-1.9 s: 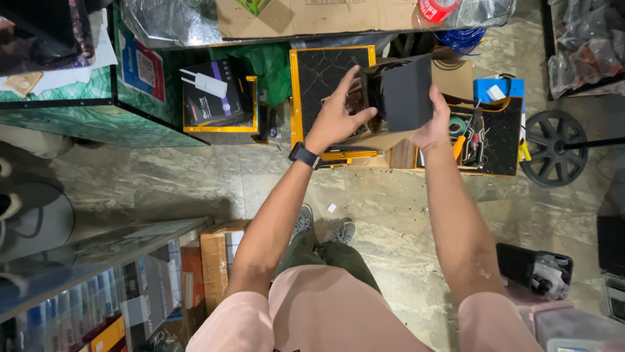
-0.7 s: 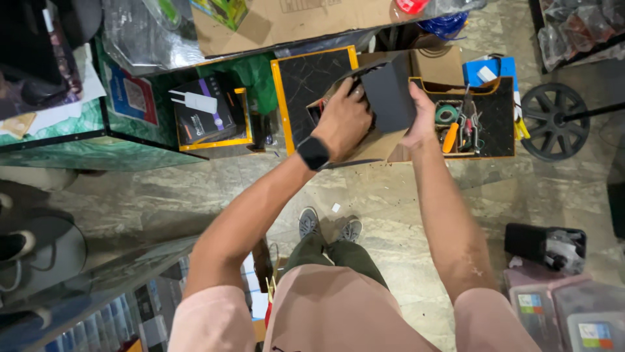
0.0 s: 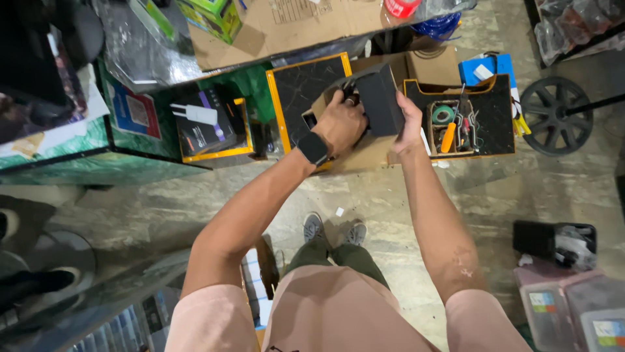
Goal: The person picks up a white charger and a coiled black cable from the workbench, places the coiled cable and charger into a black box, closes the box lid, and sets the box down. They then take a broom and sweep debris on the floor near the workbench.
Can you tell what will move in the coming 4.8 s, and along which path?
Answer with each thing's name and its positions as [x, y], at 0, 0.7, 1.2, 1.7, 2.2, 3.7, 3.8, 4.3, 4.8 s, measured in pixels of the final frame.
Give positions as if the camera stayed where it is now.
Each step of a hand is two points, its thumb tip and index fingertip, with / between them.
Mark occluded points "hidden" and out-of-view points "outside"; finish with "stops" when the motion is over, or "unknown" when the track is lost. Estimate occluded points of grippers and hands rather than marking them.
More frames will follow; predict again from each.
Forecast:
black cardboard box: [377, 102] [395, 102] [420, 105] [416, 113] [410, 117] [437, 134] [450, 146] [491, 178] [563, 234]
coiled black cable bundle: [350, 95] [361, 101] [338, 114] [337, 106] [339, 110] [336, 119] [336, 119] [336, 119] hidden
left hand: [356, 128]/[356, 123] [355, 134]/[371, 119] [342, 137]/[340, 121] [349, 126]/[343, 112] [342, 135]/[345, 120] [416, 153]/[430, 98] [433, 132]/[441, 113] [525, 182]/[521, 162] [618, 227]/[606, 231]
right hand: [400, 92]/[379, 90] [416, 93]/[396, 88] [455, 110]/[419, 102] [453, 115]/[423, 105] [441, 114]/[418, 101] [474, 124]/[452, 105] [495, 136]/[475, 117] [578, 203]/[556, 192] outside/[623, 262]

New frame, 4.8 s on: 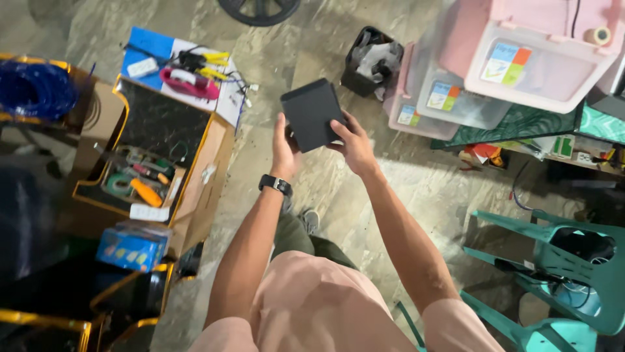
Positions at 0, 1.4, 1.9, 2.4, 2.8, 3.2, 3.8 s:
black cardboard box: [312, 115] [361, 46] [361, 46] hidden hidden hidden hidden
left hand: [281, 113]/[296, 109] [338, 2]/outside outside outside outside outside outside
right hand: [334, 122]/[336, 109] outside/[339, 0] outside outside outside outside outside

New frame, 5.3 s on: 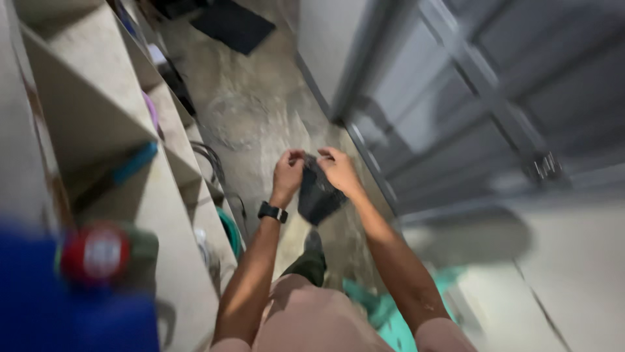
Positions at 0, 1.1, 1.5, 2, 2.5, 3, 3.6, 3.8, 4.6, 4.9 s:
yellow straw broom: hidden outside outside outside outside outside outside outside outside [175, 0]
left hand: [301, 159]/[302, 153] outside outside outside outside outside outside outside outside outside
right hand: [319, 160]/[320, 150] outside outside outside outside outside outside outside outside outside

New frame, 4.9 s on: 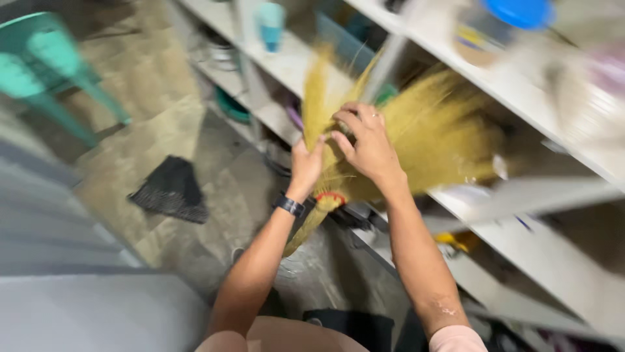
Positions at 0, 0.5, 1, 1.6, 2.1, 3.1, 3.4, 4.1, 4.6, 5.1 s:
yellow straw broom: [329, 200] [215, 81] [157, 11] outside outside outside outside outside outside outside
left hand: [321, 138]/[321, 135] [119, 11]/[120, 3] outside outside outside outside outside outside outside outside
right hand: [333, 138]/[338, 118] [168, 75]/[176, 35] outside outside outside outside outside outside outside outside

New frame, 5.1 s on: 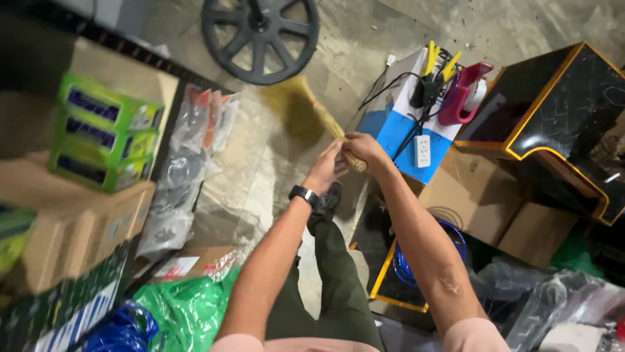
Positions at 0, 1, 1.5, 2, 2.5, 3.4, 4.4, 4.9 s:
yellow straw broom: [317, 108] outside outside outside outside outside outside outside
left hand: [343, 133]/[350, 130] [366, 17]/[370, 23] outside outside outside outside outside outside
right hand: [329, 139]/[332, 130] [380, 26]/[376, 22] outside outside [404, 33]/[403, 27] [400, 1]/outside outside outside

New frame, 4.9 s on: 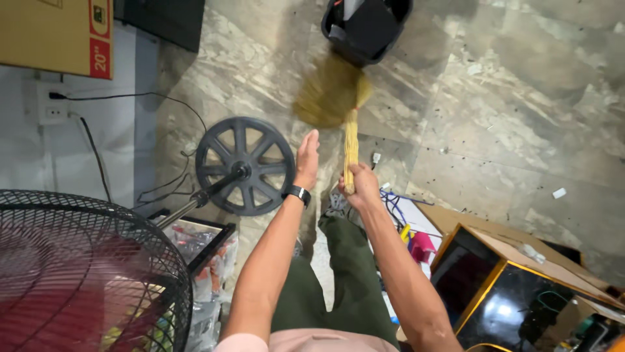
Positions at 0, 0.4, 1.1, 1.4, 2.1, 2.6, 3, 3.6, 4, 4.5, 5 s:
yellow straw broom: [353, 115] [295, 59] outside outside [411, 118] [494, 141] [462, 109] [541, 78] [499, 56] outside outside
left hand: [315, 124]/[320, 119] [308, 84]/[311, 82] outside outside [420, 120]/[414, 121] [451, 137]/[449, 137] [467, 148]/[461, 152] [488, 113]/[484, 111] [488, 65]/[476, 72] [518, 8]/[507, 23] [502, 3]/[489, 26]
right hand: [346, 156]/[343, 155] [327, 157]/[333, 134] outside [280, 24]/[281, 22] [426, 186]/[431, 174] [467, 229]/[477, 214] [443, 196]/[453, 177] [488, 186]/[498, 171] [458, 108]/[466, 102] [531, 15]/[537, 14] [482, 65]/[482, 67]

